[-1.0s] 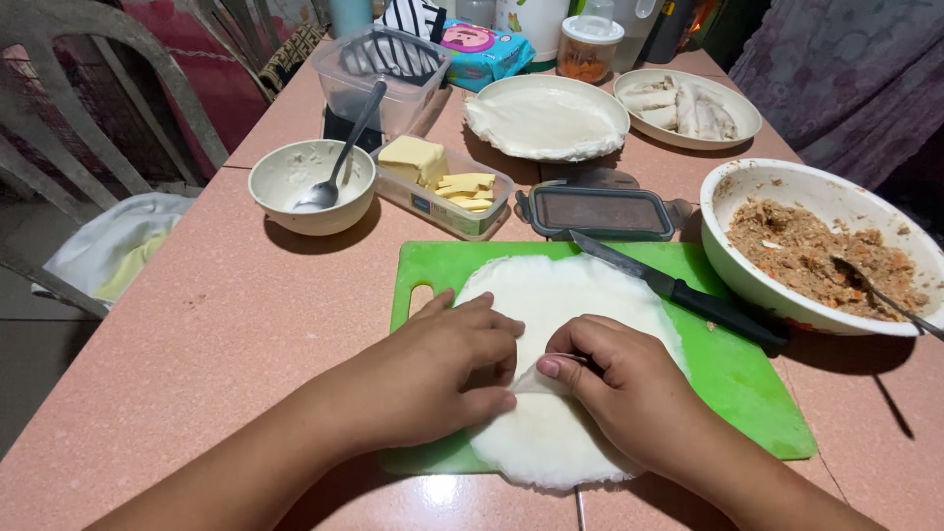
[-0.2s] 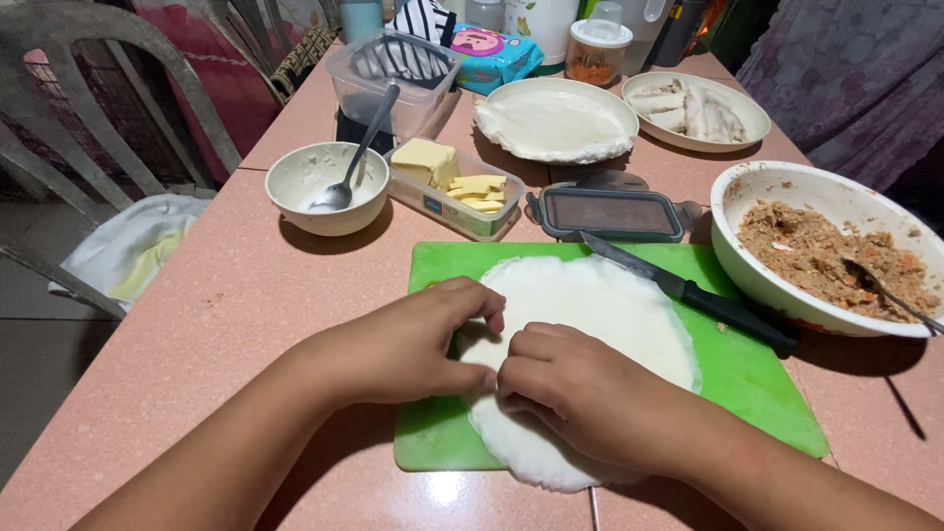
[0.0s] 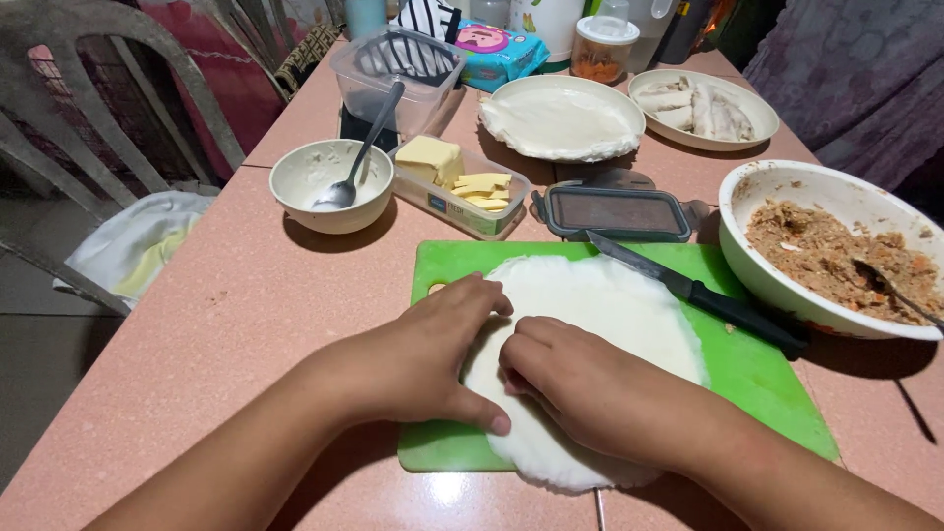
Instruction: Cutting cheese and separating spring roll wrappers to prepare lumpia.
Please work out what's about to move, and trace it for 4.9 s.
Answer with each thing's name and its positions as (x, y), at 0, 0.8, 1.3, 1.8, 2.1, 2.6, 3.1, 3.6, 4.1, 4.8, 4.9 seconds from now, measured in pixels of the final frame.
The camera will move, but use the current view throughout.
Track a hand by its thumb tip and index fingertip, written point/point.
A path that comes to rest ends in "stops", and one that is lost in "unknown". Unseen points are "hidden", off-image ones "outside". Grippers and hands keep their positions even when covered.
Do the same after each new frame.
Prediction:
stack of white spring roll wrappers: (587, 369) (587, 369) (587, 369) (587, 369) (587, 369) (579, 374) (556, 372) (542, 372) (557, 392) (533, 365) (530, 365)
single thin spring roll wrapper: (587, 354) (580, 357) (581, 358) (573, 352) (556, 347) (575, 350) (564, 336) (564, 329) (572, 358) (564, 326) (566, 323)
left hand: (498, 433)/(508, 304) (509, 396)/(488, 378) (511, 366)/(506, 343) (503, 399)/(513, 301) (497, 402)/(508, 314) (513, 340)/(513, 317) (510, 330)/(494, 271) (500, 320)/(493, 283) (523, 350)/(532, 301) (493, 275)/(502, 289) (487, 276)/(499, 285)
right hand: (518, 398)/(518, 387) (515, 372)/(524, 363) (500, 379)/(515, 367) (519, 345)/(537, 342) (533, 332)/(552, 330) (499, 352)/(516, 333) (535, 308)/(543, 312) (571, 280)/(574, 291) (529, 317)/(542, 313) (568, 281)/(561, 300) (575, 268)/(560, 280)

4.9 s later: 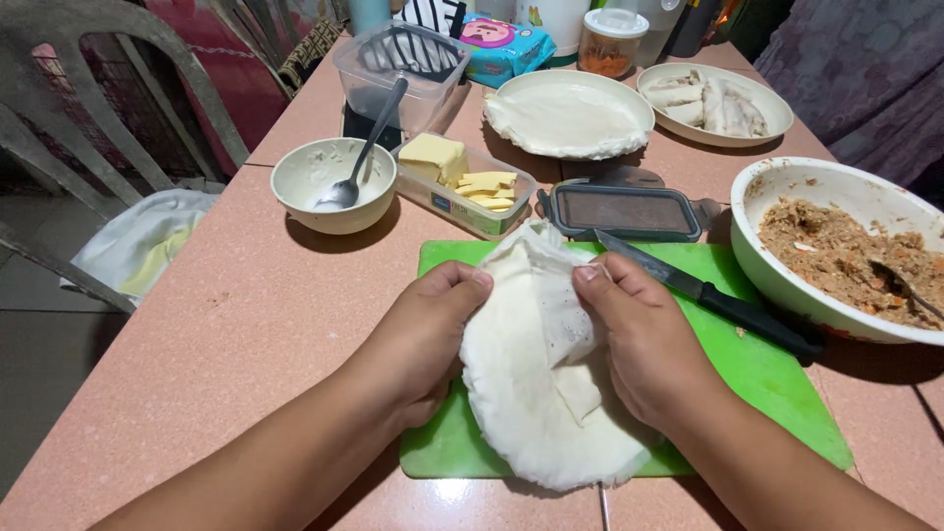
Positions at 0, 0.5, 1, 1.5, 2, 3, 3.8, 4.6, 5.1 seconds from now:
stack of white spring roll wrappers: (534, 369) (547, 399) (516, 335) (513, 375) (533, 392) (515, 343) (527, 388) (524, 322) (494, 294)
single thin spring roll wrapper: (571, 324) (574, 363) (574, 294) (567, 353) (577, 347) (581, 321) (574, 336) (598, 292) (616, 255)
left hand: (489, 276)/(502, 285) (548, 296)/(530, 303) (465, 250)/(488, 250) (509, 267)/(529, 269) (529, 284)/(544, 284) (485, 256)/(473, 235) (536, 262)/(533, 288) (469, 230)/(485, 255) (426, 207)/(440, 229)
right hand: (580, 267)/(565, 280) (547, 288)/(551, 293) (602, 245)/(600, 257) (539, 309)/(534, 298) (547, 279)/(542, 273) (582, 268)/(567, 281) (549, 279)/(547, 262) (636, 217)/(602, 226) (683, 205)/(645, 207)

